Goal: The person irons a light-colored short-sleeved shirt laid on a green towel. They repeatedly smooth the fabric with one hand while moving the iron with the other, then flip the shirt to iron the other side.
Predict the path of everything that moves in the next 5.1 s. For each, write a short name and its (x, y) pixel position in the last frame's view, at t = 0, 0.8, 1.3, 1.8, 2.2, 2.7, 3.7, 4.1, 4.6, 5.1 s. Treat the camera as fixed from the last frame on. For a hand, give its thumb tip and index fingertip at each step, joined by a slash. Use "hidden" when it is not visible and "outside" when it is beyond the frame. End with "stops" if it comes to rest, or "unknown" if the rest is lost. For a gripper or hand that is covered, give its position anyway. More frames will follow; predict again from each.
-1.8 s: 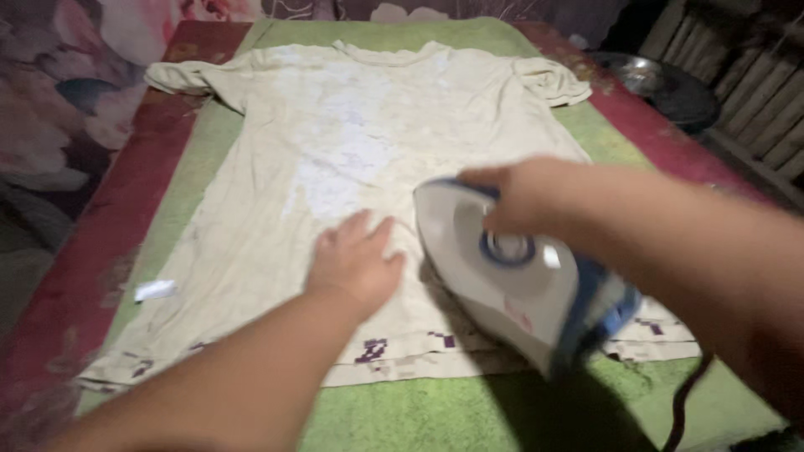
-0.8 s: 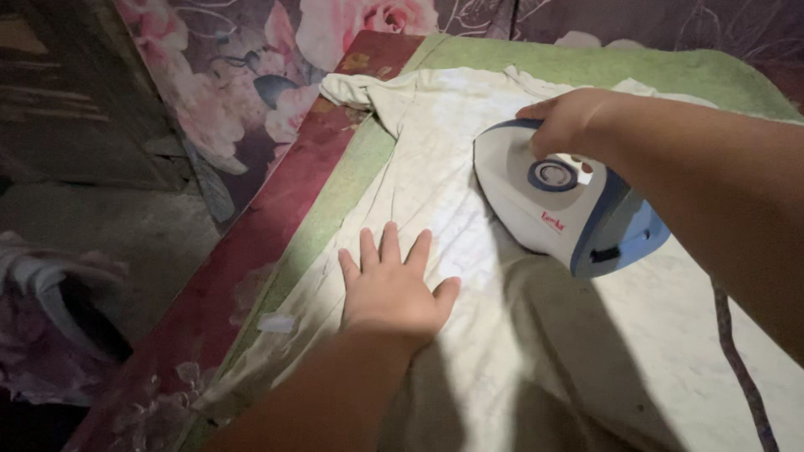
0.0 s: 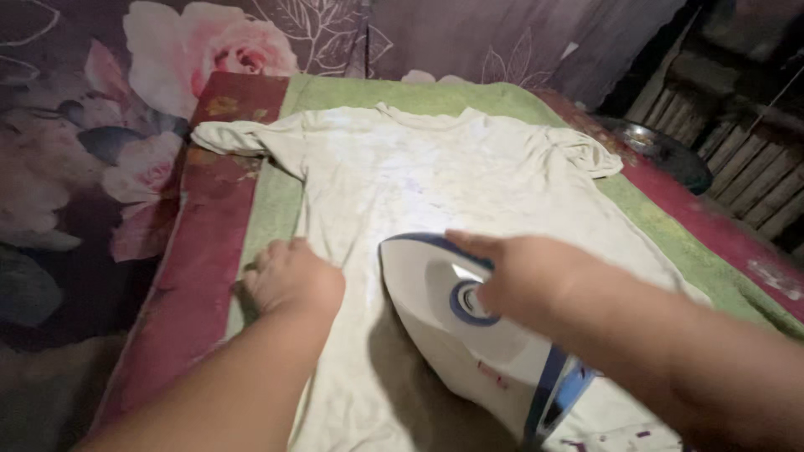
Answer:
white and blue clothes iron: (487, 329) (439, 256) (430, 305) (392, 213) (400, 272) (379, 241) (459, 312) (458, 240) (556, 323) (546, 426)
cream short-sleeved shirt: (452, 232) (423, 233) (428, 220) (430, 228) (438, 226) (432, 226) (424, 218) (420, 226) (455, 247) (484, 281)
left hand: (325, 262)/(301, 247) (295, 243)/(307, 216) (292, 247)/(300, 223) (297, 248)/(299, 227) (298, 244)/(297, 230) (292, 244)/(290, 228) (295, 248)/(304, 239) (299, 260)/(279, 237) (313, 333)/(322, 338) (248, 436)/(238, 374)
right hand: (496, 296)/(458, 233) (426, 224)/(404, 177) (431, 272)/(404, 217) (380, 189)/(352, 149) (400, 242)/(369, 198) (373, 219)/(335, 174) (463, 280)/(440, 223) (450, 208)/(429, 167) (544, 284)/(503, 229) (539, 384)/(476, 304)

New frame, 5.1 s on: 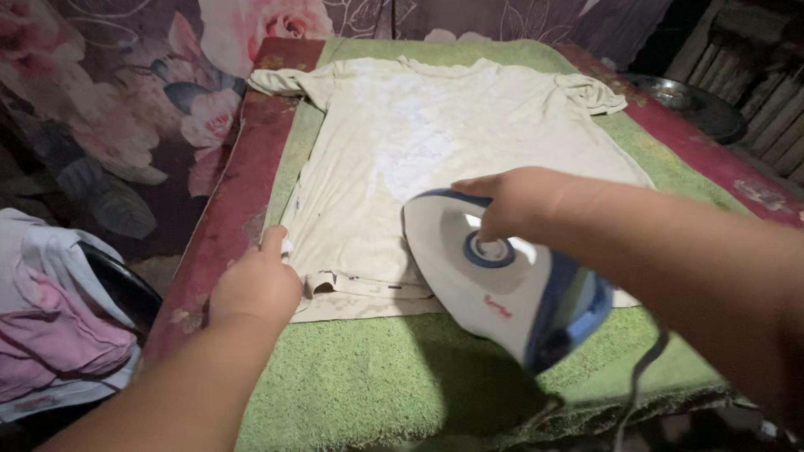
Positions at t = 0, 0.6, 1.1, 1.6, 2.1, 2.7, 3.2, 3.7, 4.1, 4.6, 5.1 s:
white and blue clothes iron: (502, 274) (459, 227) (441, 239) (430, 287) (377, 220) (369, 240) (444, 297) (469, 242) (552, 320) (589, 242) (636, 230)
cream short-sleeved shirt: (459, 163) (437, 152) (450, 168) stops
left hand: (282, 268)/(276, 233) (334, 291)/(334, 283) (327, 250)/(309, 208) (297, 249)/(279, 216) (293, 255)/(279, 219) (282, 252)/(281, 223) (287, 255)/(279, 226) (290, 253)/(281, 228) (451, 256)/(442, 218) (461, 257)/(446, 223) (465, 253)/(450, 218)
right hand: (495, 236)/(453, 185) (449, 194)/(418, 151) (436, 213)/(399, 166) (421, 257)/(389, 208) (358, 198)/(321, 152) (352, 213)/(316, 166) (429, 257)/(406, 199) (428, 200)/(409, 146) (549, 261)/(527, 197) (568, 220)/(549, 165) (588, 193)/(562, 146)

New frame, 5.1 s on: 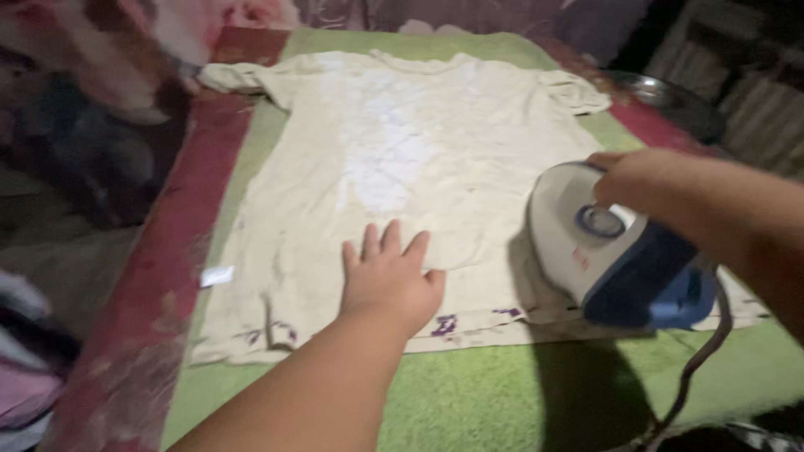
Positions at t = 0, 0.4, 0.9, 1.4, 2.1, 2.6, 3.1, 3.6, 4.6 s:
white and blue clothes iron: (613, 247) (694, 341) (771, 302) (676, 318) (627, 217) (554, 134) (571, 176) (525, 124) (511, 144)
left hand: (432, 270)/(418, 230) (454, 258)/(424, 227) (580, 302)/(577, 256) (534, 278)/(513, 245) (487, 160)/(481, 144) (480, 165)/(475, 153) (476, 164)/(464, 149) (473, 164)/(460, 149) (419, 133)/(415, 121)
right hand: (564, 207)/(538, 153) (674, 283)/(636, 215) (720, 289)/(681, 219) (680, 271)/(646, 206) (635, 195)/(597, 153) (551, 114)/(530, 82) (570, 152)/(540, 116) (522, 99)/(497, 69) (508, 119)/(477, 88)

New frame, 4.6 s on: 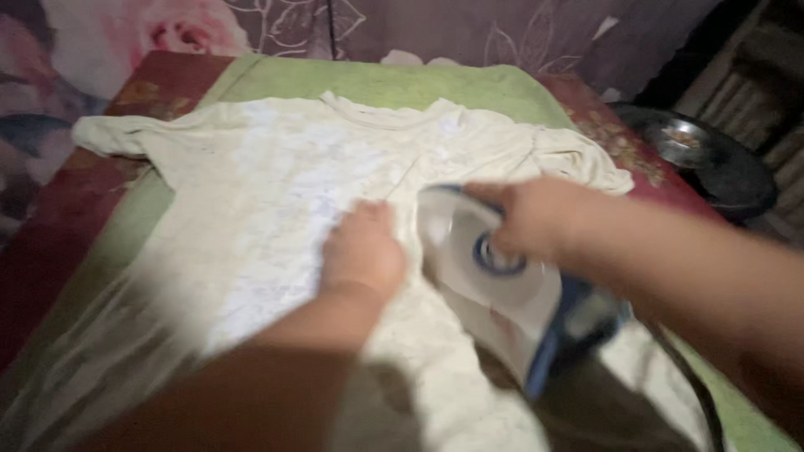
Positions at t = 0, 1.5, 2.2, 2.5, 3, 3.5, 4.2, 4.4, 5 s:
white and blue clothes iron: (513, 279) (454, 213) (426, 191) (529, 276) (527, 211) (566, 232) (611, 268) (658, 356) (651, 352)
left hand: (388, 238)/(387, 216) (368, 245)/(348, 214) (367, 240)/(344, 212) (384, 245)/(357, 209) (389, 247)/(361, 209) (387, 244)/(358, 207) (388, 241)/(360, 205) (396, 239)/(370, 201) (519, 340)/(496, 280)
right hand: (510, 248)/(471, 187) (449, 187)/(414, 136) (422, 165)/(384, 116) (522, 238)/(494, 182) (502, 184)/(489, 137) (539, 205)/(530, 154) (586, 248)/(577, 183) (635, 310)/(628, 228) (642, 306)/(622, 233)

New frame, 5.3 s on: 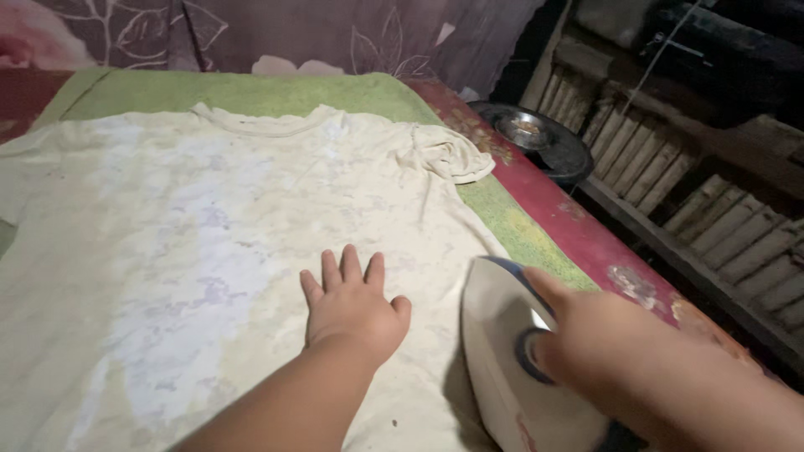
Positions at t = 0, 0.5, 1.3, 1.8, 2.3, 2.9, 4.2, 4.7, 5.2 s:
white and blue clothes iron: (538, 370) (518, 314) (521, 366) (484, 284) (519, 451) (496, 354) (455, 417) (373, 434) (302, 317)
left hand: (399, 298)/(373, 252) (397, 299)/(370, 255) (402, 298)/(377, 252) (393, 290)/(374, 250) (387, 298)/(366, 261) (324, 429)/(293, 356) outside/(156, 429) outside/(105, 446) (57, 328)/(57, 294)
right hand: (546, 341)/(528, 265) (509, 258)/(507, 203) (525, 330)/(485, 263) (472, 245)/(448, 196) outside/(502, 350) (494, 327)/(443, 253) (417, 375)/(381, 309) (333, 374)/(313, 314) (272, 280)/(264, 236)

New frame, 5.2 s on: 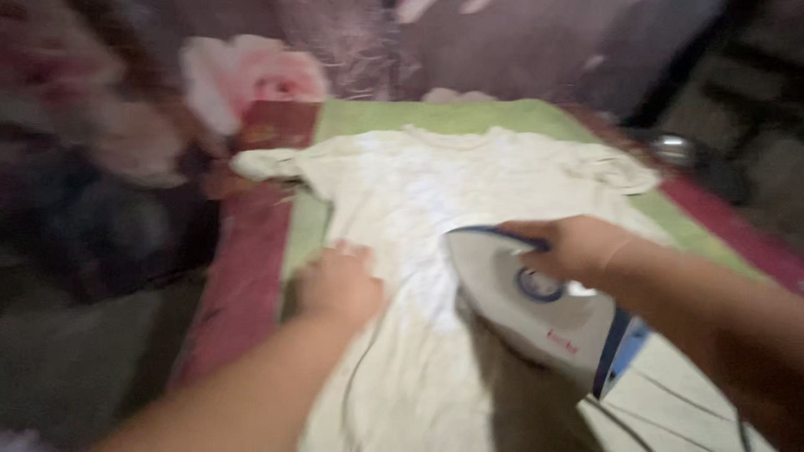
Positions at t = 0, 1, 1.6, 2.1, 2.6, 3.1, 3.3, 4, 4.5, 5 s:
white and blue clothes iron: (546, 301) (457, 191) (434, 240) (439, 258) (420, 224) (437, 247) (431, 221) (499, 209) (563, 318) outside
cream short-sleeved shirt: (471, 264) (471, 264) (471, 264) (471, 264) (471, 264) (471, 264) (471, 264) (471, 264) (471, 264) (516, 270)
left hand: (376, 280)/(367, 258) (368, 254)/(351, 220) (354, 248)/(338, 229) (354, 243)/(337, 224) (350, 242)/(335, 231) (349, 241)/(332, 223) (349, 244)/(331, 224) (351, 244)/(329, 223) (356, 245)/(337, 215) (401, 179)/(417, 187)
right hand: (529, 267)/(510, 233) (426, 153)/(417, 139) (407, 204)/(394, 167) (425, 230)/(393, 188) (402, 192)/(375, 160) (415, 206)/(396, 177) (412, 187)/(396, 158) (483, 177)/(473, 156) (552, 277)/(527, 230) outside/(789, 229)

